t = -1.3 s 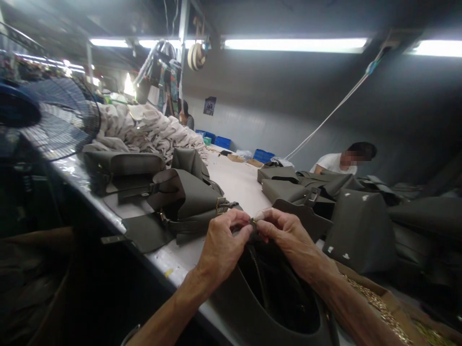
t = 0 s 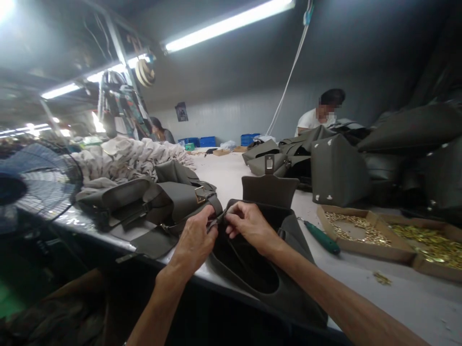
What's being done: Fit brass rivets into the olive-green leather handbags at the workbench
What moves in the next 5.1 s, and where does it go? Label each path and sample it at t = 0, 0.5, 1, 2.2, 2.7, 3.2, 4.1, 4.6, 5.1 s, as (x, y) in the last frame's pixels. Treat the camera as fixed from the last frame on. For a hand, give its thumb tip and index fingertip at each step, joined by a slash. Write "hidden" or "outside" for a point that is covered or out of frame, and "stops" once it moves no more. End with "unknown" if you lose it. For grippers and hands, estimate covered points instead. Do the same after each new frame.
olive-green leather handbag: (266, 264) (268, 260) (271, 259) (266, 258) (266, 258) (268, 252) (268, 251) (266, 268) (267, 275)
green-handled awl: (321, 237) (321, 237) (321, 237) (321, 237) (321, 237) (321, 237) (314, 228) (312, 226) (307, 224)
left hand: (214, 225)/(220, 222) (222, 212)/(220, 217) (223, 210)/(223, 215) (222, 212)/(224, 221) (225, 210)/(225, 218) (222, 205)/(223, 212) (221, 203)/(221, 210) (246, 211)/(242, 220) (265, 212)/(264, 223)
right hand: (226, 217)/(227, 219) (237, 213)/(239, 217) (230, 223)/(230, 225) (226, 222)/(236, 225) (225, 216)/(232, 214) (318, 192)/(315, 192) (322, 231)/(319, 228) unknown

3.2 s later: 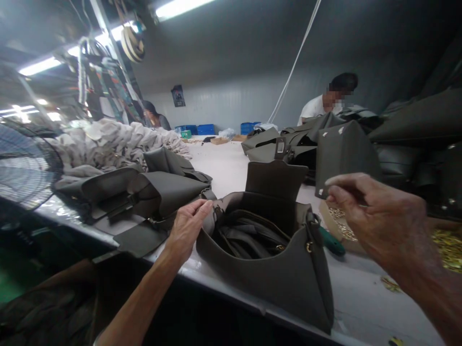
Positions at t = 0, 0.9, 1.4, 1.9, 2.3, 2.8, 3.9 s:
olive-green leather handbag: (267, 258) (266, 254) (264, 278) (265, 289) (261, 291) (252, 298) (253, 301)
green-handled awl: (332, 242) (319, 226) (320, 229) (322, 233) (305, 223) (286, 232) (282, 239)
left hand: (214, 201)/(215, 208) (213, 198)/(214, 205) (242, 208)/(238, 218) (265, 211)/(263, 223) (270, 212)/(266, 225) (260, 239)/(268, 223) (257, 240)/(263, 225)
right hand: (333, 189)/(328, 188) (327, 230)/(323, 226) unknown

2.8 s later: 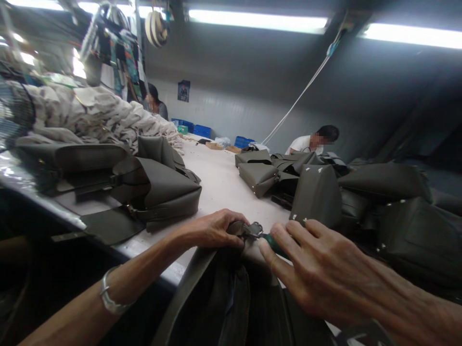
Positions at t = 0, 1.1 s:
right hand: (277, 254)/(269, 246) (282, 264)/(260, 247)

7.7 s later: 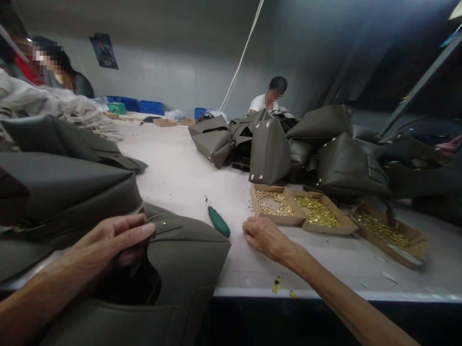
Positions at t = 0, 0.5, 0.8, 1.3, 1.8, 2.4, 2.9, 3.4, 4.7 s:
olive-green leather handbag: hidden (151, 297) (145, 289) (158, 283) (163, 279) (162, 283) (159, 291) (158, 289) (160, 287)
small brass rivet: hidden (246, 233) (230, 228) (178, 212) (175, 214) (172, 220) hidden hidden hidden
right hand: (251, 235)/(249, 240) (250, 234)/(246, 234) (248, 232)/(246, 237) (182, 211)/(181, 215) (181, 214)/(179, 223) (171, 221)/(178, 222) (157, 214)/(182, 214) (161, 217)/(175, 221) (162, 211)/(171, 213)

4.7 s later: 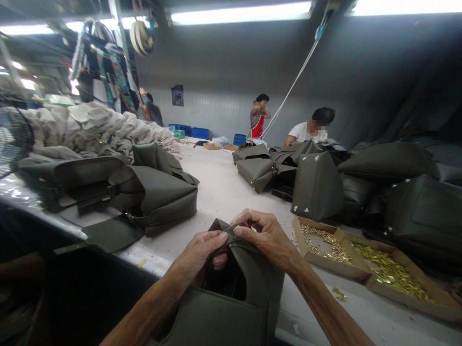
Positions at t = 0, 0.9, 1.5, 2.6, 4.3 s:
olive-green leather handbag: (231, 293) (230, 297) (232, 297) (219, 296) (200, 297)
right hand: (233, 228)/(236, 231) (233, 227)/(232, 229) (228, 225)/(234, 233) (252, 210)/(245, 213) (213, 273)/(210, 270)

